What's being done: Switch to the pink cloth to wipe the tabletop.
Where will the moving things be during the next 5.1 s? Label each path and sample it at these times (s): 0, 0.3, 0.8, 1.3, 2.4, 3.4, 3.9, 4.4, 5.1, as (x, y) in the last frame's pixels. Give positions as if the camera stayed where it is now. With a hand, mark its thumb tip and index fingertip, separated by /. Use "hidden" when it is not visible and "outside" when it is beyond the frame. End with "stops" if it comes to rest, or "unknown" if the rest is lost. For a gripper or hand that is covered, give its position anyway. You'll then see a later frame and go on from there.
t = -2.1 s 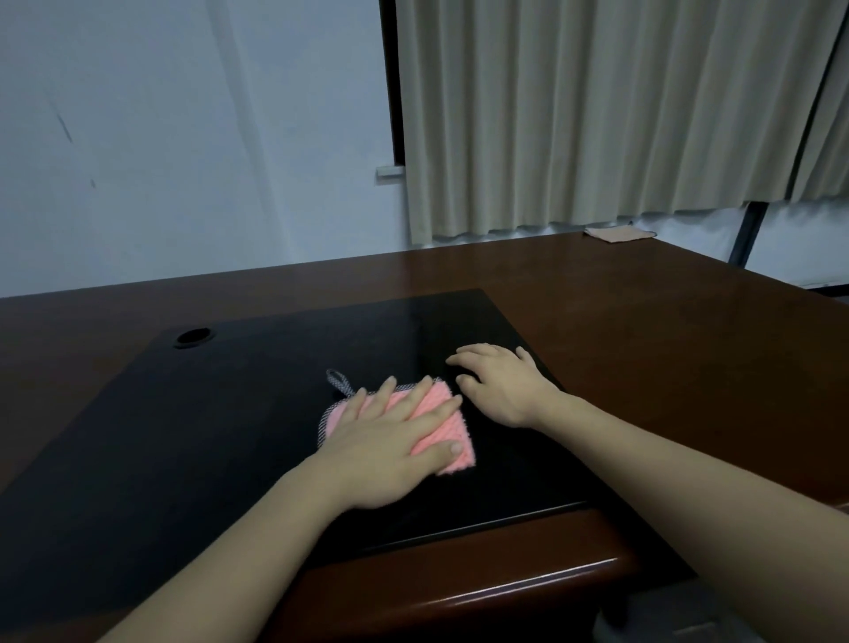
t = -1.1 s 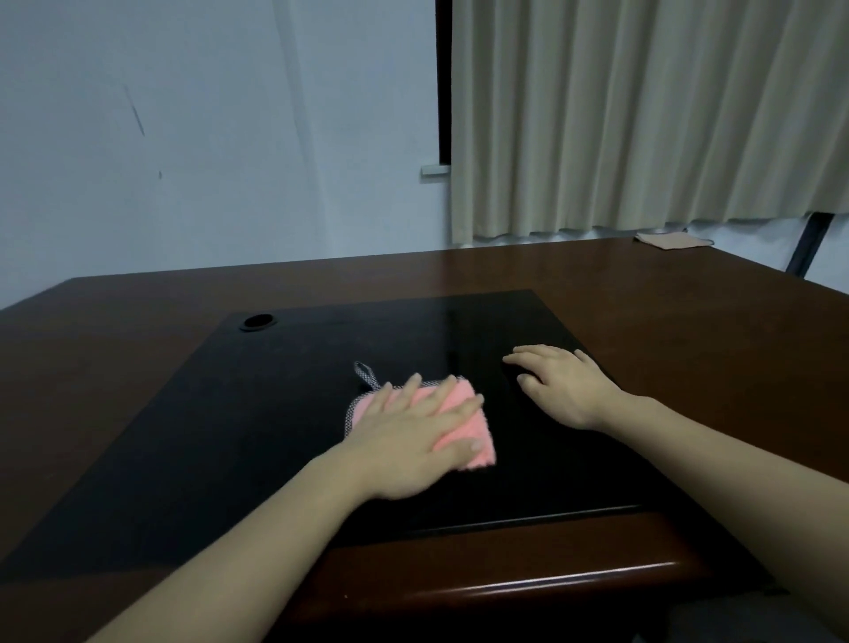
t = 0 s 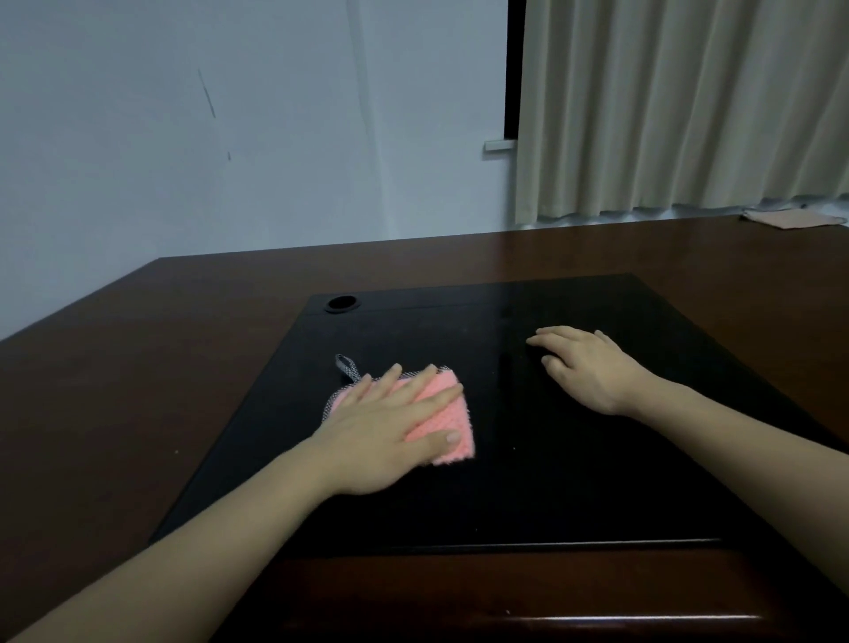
pink cloth with checkered trim: (399, 416) (370, 363) (366, 454) (362, 394) (272, 469) (252, 475) (226, 368) (124, 457) (40, 508)
left hand: (450, 434)/(460, 381) (419, 364)/(413, 334) (429, 470)/(435, 410) (416, 398)/(412, 360) (334, 483)/(353, 419) (310, 488)/(330, 422) (275, 364)/(271, 337) (182, 460)/(201, 403) (114, 512)/(140, 443)
right hand: (544, 354)/(526, 336) (546, 352)/(528, 336) (545, 353)/(527, 335) (541, 354)/(527, 337) (405, 379)/(409, 351) (404, 378)/(408, 353) (343, 362)/(348, 340) (222, 357)/(227, 340) (212, 385)/(220, 365)

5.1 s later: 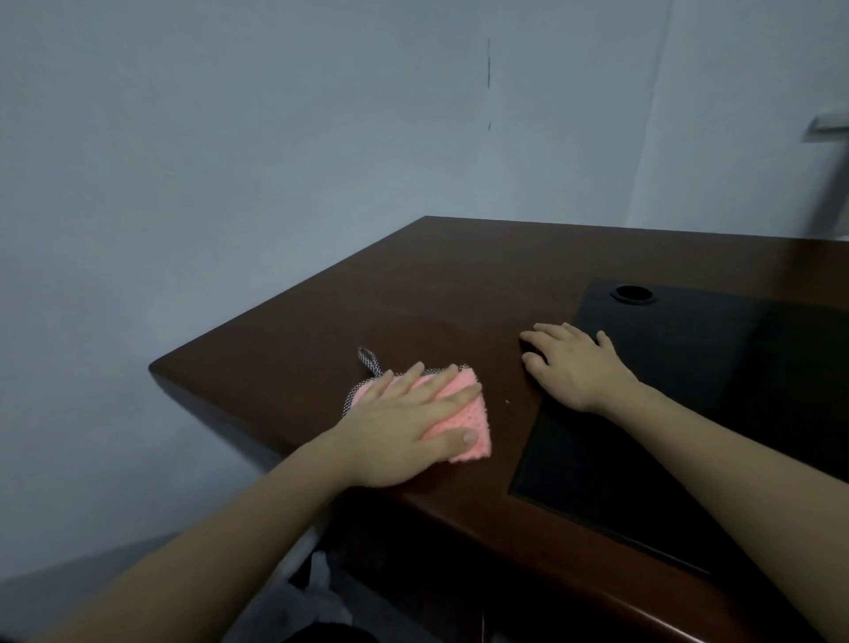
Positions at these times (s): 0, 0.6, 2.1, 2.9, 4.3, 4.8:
pink cloth with checkered trim: (418, 414) (309, 335) (275, 370) (497, 433) (736, 565) outside
left hand: (475, 440)/(481, 385) (353, 333)/(349, 311) (323, 378)/(331, 344) (557, 461)/(573, 406) (619, 412)/(619, 367) (780, 429)/(769, 385)
right hand: (525, 348)/(521, 330) (519, 350)/(518, 331) (477, 354)/(479, 331) (692, 399)/(677, 367) (648, 559)/(627, 469) outside

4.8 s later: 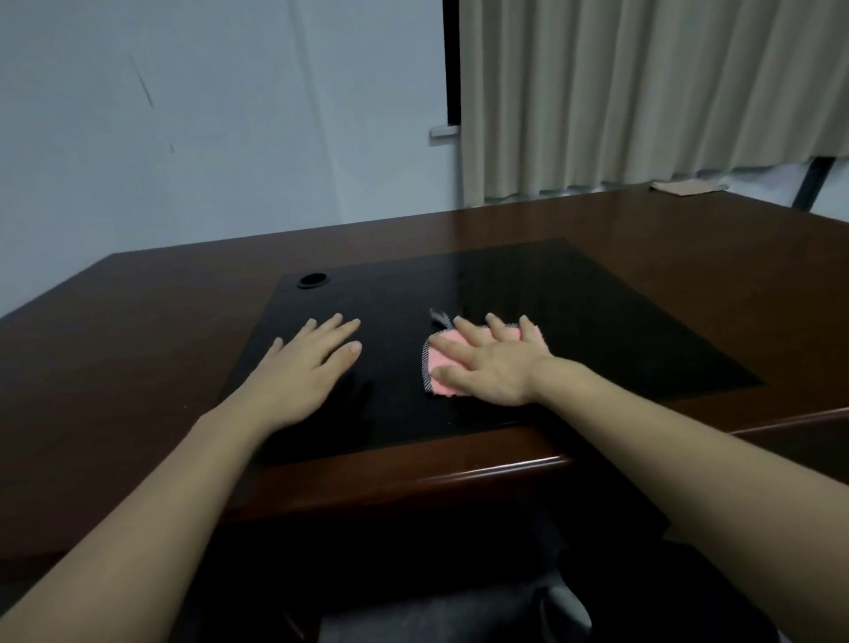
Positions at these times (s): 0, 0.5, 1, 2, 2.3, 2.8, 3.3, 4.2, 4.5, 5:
pink cloth with checkered trim: (486, 361) (500, 356) (527, 298) (599, 324) (614, 307) (675, 396) (756, 335) outside outside outside
left hand: (355, 342)/(359, 317) (397, 314)/(397, 297) (433, 311)/(432, 292) (518, 302)/(517, 282) (531, 297)/(529, 273) (596, 308)/(591, 280) (641, 306)/(634, 281) (760, 296)/(731, 271) (762, 308)/(739, 284) (774, 307)/(769, 276)
right hand: (434, 373)/(429, 337) (460, 367)/(446, 333) (491, 302)/(485, 282) (565, 330)/(552, 301) (575, 309)/(567, 285) (639, 402)/(609, 356) (715, 334)/(695, 304) (811, 344)/(781, 309) (844, 302)/(829, 278) (832, 325)/(810, 295)

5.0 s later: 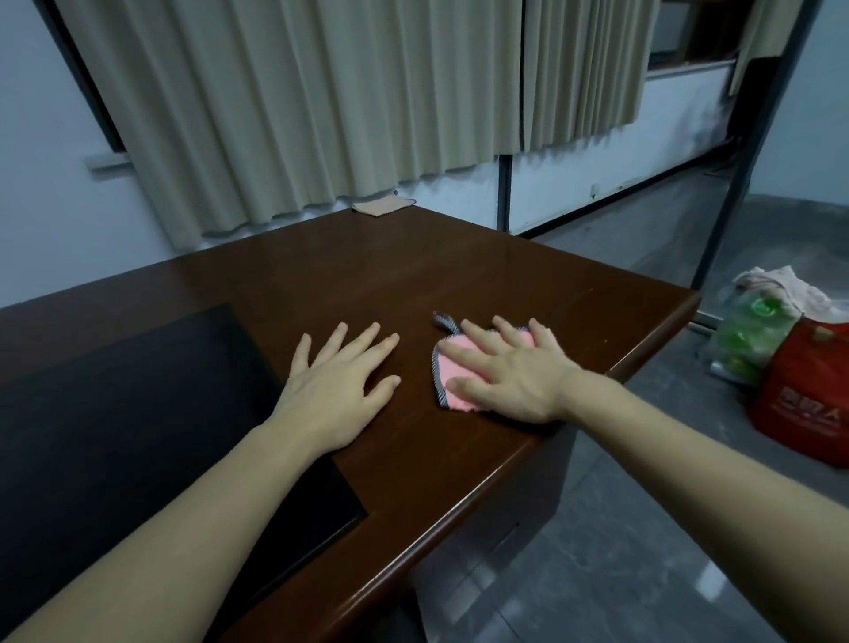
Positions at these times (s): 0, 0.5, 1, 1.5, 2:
pink cloth with checkered trim: (487, 370) (578, 339) (622, 292) (543, 284) (454, 258)
left hand: (400, 370)/(399, 327) (430, 350)/(420, 318) (423, 330)/(414, 302) (365, 314)/(361, 290) (321, 276)/(322, 261)
right hand: (447, 379)/(438, 339) (538, 339)/(530, 309) (584, 287)/(585, 268) (499, 282)/(506, 263) (418, 257)/(428, 243)

